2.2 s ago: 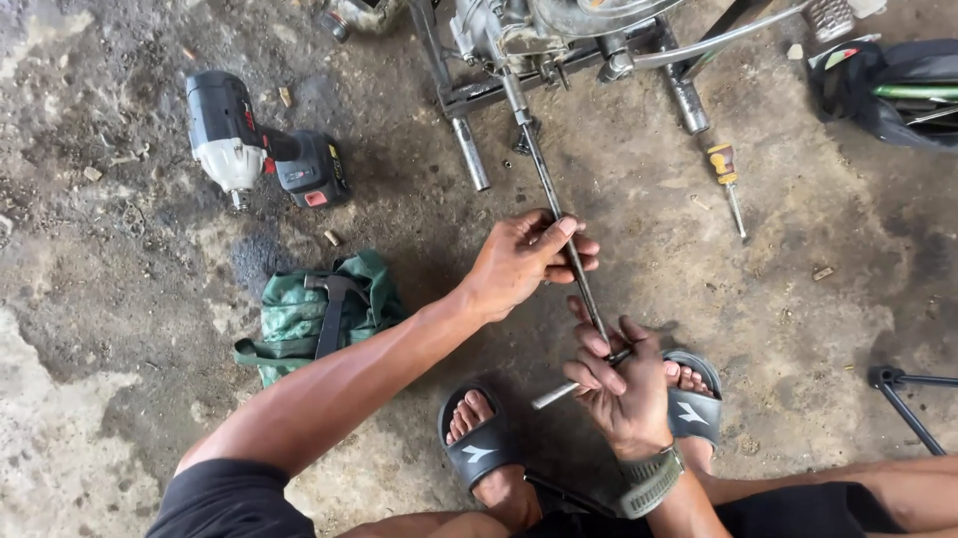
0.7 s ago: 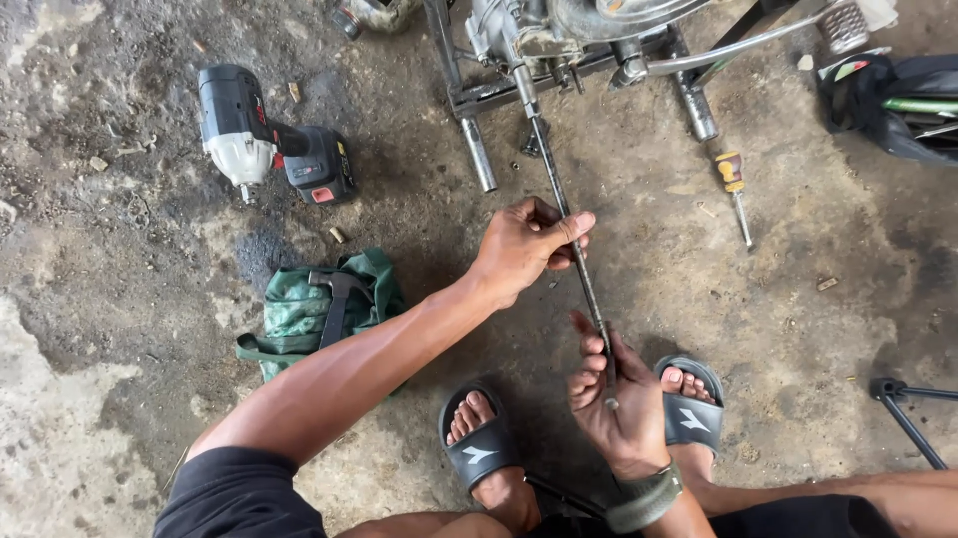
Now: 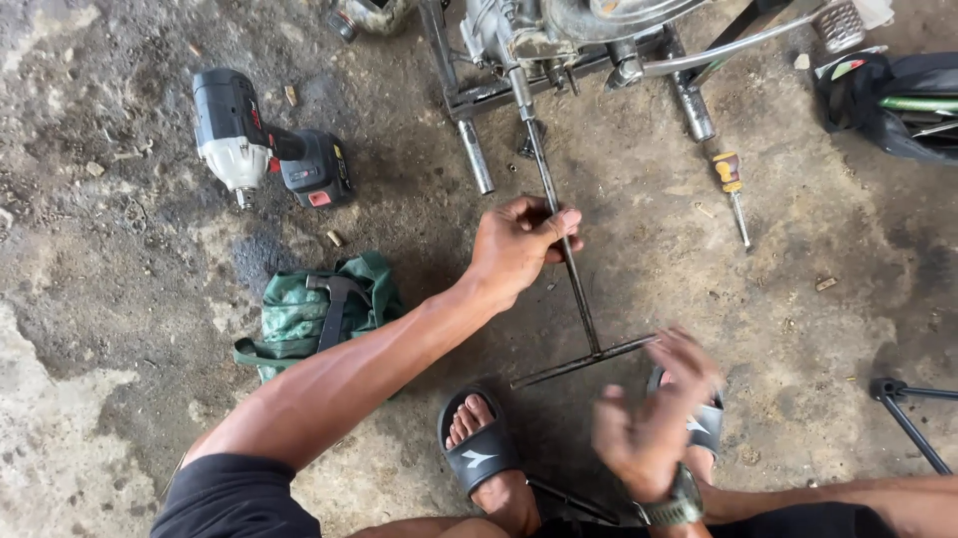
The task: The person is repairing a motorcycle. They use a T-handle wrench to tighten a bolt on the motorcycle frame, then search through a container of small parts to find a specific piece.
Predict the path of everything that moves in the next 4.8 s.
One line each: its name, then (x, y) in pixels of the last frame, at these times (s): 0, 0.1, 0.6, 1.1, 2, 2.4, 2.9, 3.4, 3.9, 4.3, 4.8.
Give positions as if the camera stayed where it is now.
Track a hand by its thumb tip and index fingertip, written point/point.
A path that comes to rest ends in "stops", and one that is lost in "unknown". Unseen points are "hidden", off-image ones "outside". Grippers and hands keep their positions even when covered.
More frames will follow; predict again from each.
left hand: (576, 213)/(571, 213) (572, 213)/(575, 213) (571, 212)/(585, 204) (579, 214)/(574, 219) (572, 212)/(587, 205) (574, 208)/(593, 205) (576, 210)/(594, 205) (574, 212)/(593, 203) (568, 203)/(591, 200) (579, 206)/(575, 202) (573, 201)/(580, 191)
right hand: (637, 393)/(643, 339) (722, 382)/(706, 375) (607, 338)/(580, 327) (621, 349)/(575, 355) (626, 368)/(584, 362) (622, 376)/(625, 367) (622, 370)/(617, 364) (628, 366)/(602, 358) (630, 351)/(623, 348) (629, 374)/(622, 354) (603, 353)/(603, 328)

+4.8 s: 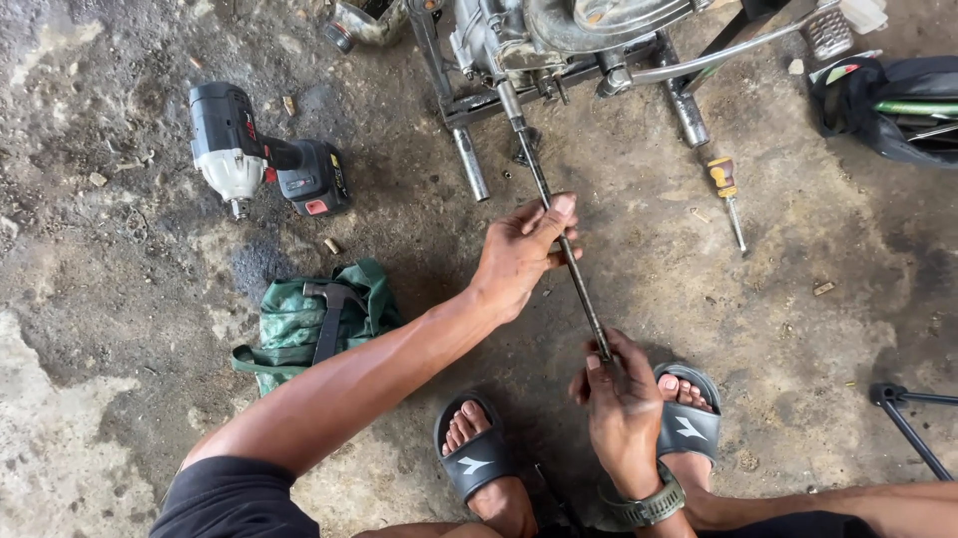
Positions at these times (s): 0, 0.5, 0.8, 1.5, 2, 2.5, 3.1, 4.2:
T-handle socket wrench: (569, 254) (563, 251) (557, 250) (557, 243) (580, 260) (600, 271) (638, 278) (654, 238)
left hand: (564, 210)/(572, 200) (559, 198)/(573, 199) (555, 193)/(548, 204) (549, 163)/(549, 161) (488, 133)/(513, 138) (509, 109)/(526, 112) (509, 99)/(538, 110) (389, 211)/(390, 207)
right hand: (596, 361)/(597, 336) (803, 433)/(748, 377) (628, 298)/(605, 266) (557, 296)/(559, 295) (585, 322)/(581, 314) (606, 334)/(601, 331) (656, 311)/(647, 305) (510, 178)/(508, 171)

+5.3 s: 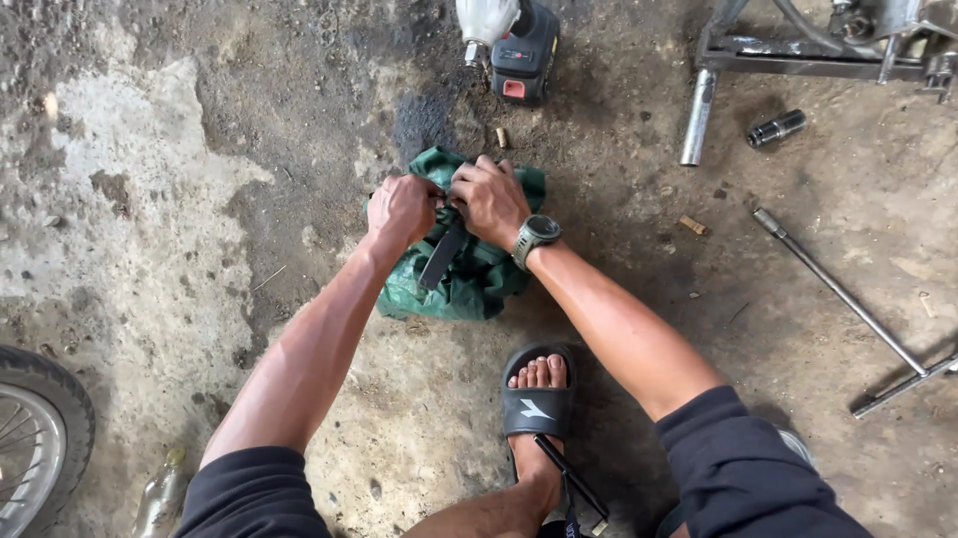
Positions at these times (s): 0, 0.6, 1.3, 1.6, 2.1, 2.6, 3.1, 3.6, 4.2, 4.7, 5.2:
left hand: (435, 201)/(442, 199) (569, 136)/(639, 167) (744, 165)/(745, 188) (739, 201)/(729, 230) (785, 208)/(757, 227) (843, 242)/(799, 246) (901, 278)/(855, 279) outside unknown
right hand: (453, 201)/(458, 199) (579, 248)/(577, 186) (784, 206)/(780, 167) (744, 233)/(741, 213) (794, 310)/(792, 292) (865, 346)/(876, 322) (898, 337)/(909, 316) outside unknown

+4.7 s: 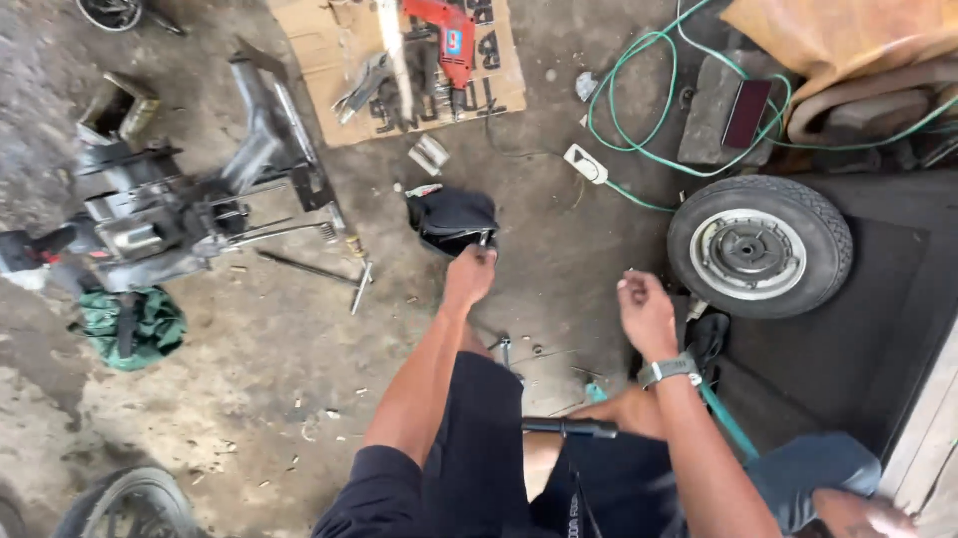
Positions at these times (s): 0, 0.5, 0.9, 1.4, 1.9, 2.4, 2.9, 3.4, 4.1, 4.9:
left hand: (490, 253)/(483, 257) (604, 166)/(607, 172) (630, 172)/(625, 178) (650, 159)/(643, 164) (649, 165)/(639, 170) (640, 174)/(630, 179) (634, 183)/(626, 188) (650, 177)/(641, 186) (516, 263)/(539, 251) (391, 245)/(395, 248)
right hand: (620, 282)/(624, 275) (724, 126)/(763, 118) (727, 113)/(768, 103) (727, 114)/(766, 106) (703, 163)/(742, 142) (666, 184)/(677, 168) (711, 166)/(742, 146) (685, 173)/(696, 157) (605, 221)/(604, 214) (442, 205)/(447, 201)

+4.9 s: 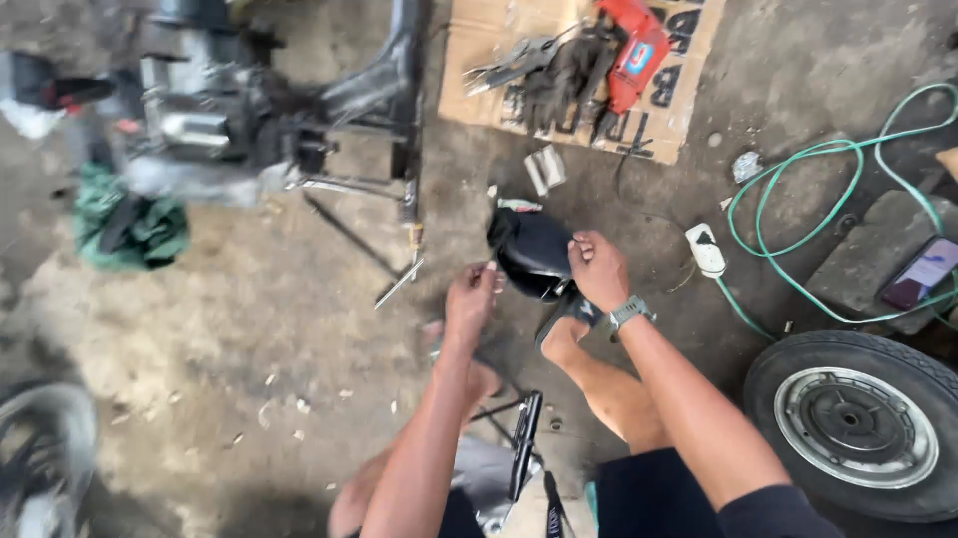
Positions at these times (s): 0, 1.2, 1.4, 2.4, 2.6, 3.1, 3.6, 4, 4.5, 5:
dark dirty rag: (566, 82) (566, 82) (566, 82) (566, 82) (549, 91) (578, 201) (559, 228) (536, 219) (509, 225) (533, 210)
left hand: (495, 266)/(491, 269) (531, 175)/(528, 170) (537, 173)/(529, 174) (505, 173)/(499, 152) (500, 173)/(497, 160) (543, 179)/(582, 187) (541, 199)/(565, 211) (521, 208)/(537, 205) (504, 214)/(537, 209) (496, 215)/(545, 227)
right hand: (572, 243)/(577, 240) (555, 178)/(559, 170) (552, 181)/(558, 172) (545, 128)/(546, 125) (561, 100)/(557, 111) (556, 208)/(559, 197) (548, 232)/(542, 207) (511, 254)/(513, 220) (502, 251)/(496, 219) (523, 249)/(525, 225)

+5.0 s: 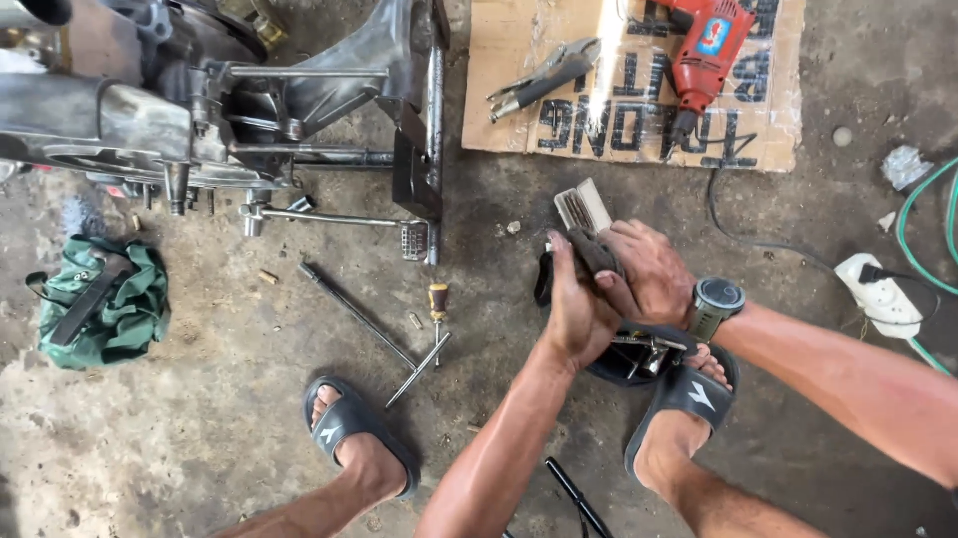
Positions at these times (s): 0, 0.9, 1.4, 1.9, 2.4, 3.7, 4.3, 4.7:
dark dirty rag: (596, 257) (683, 49) (683, 49) (683, 49) (683, 49) hidden hidden hidden
left hand: (545, 235)/(628, 243) (531, 179)/(567, 193) outside outside unknown
right hand: (595, 285)/(592, 253) (599, 129)/(619, 108) outside unknown

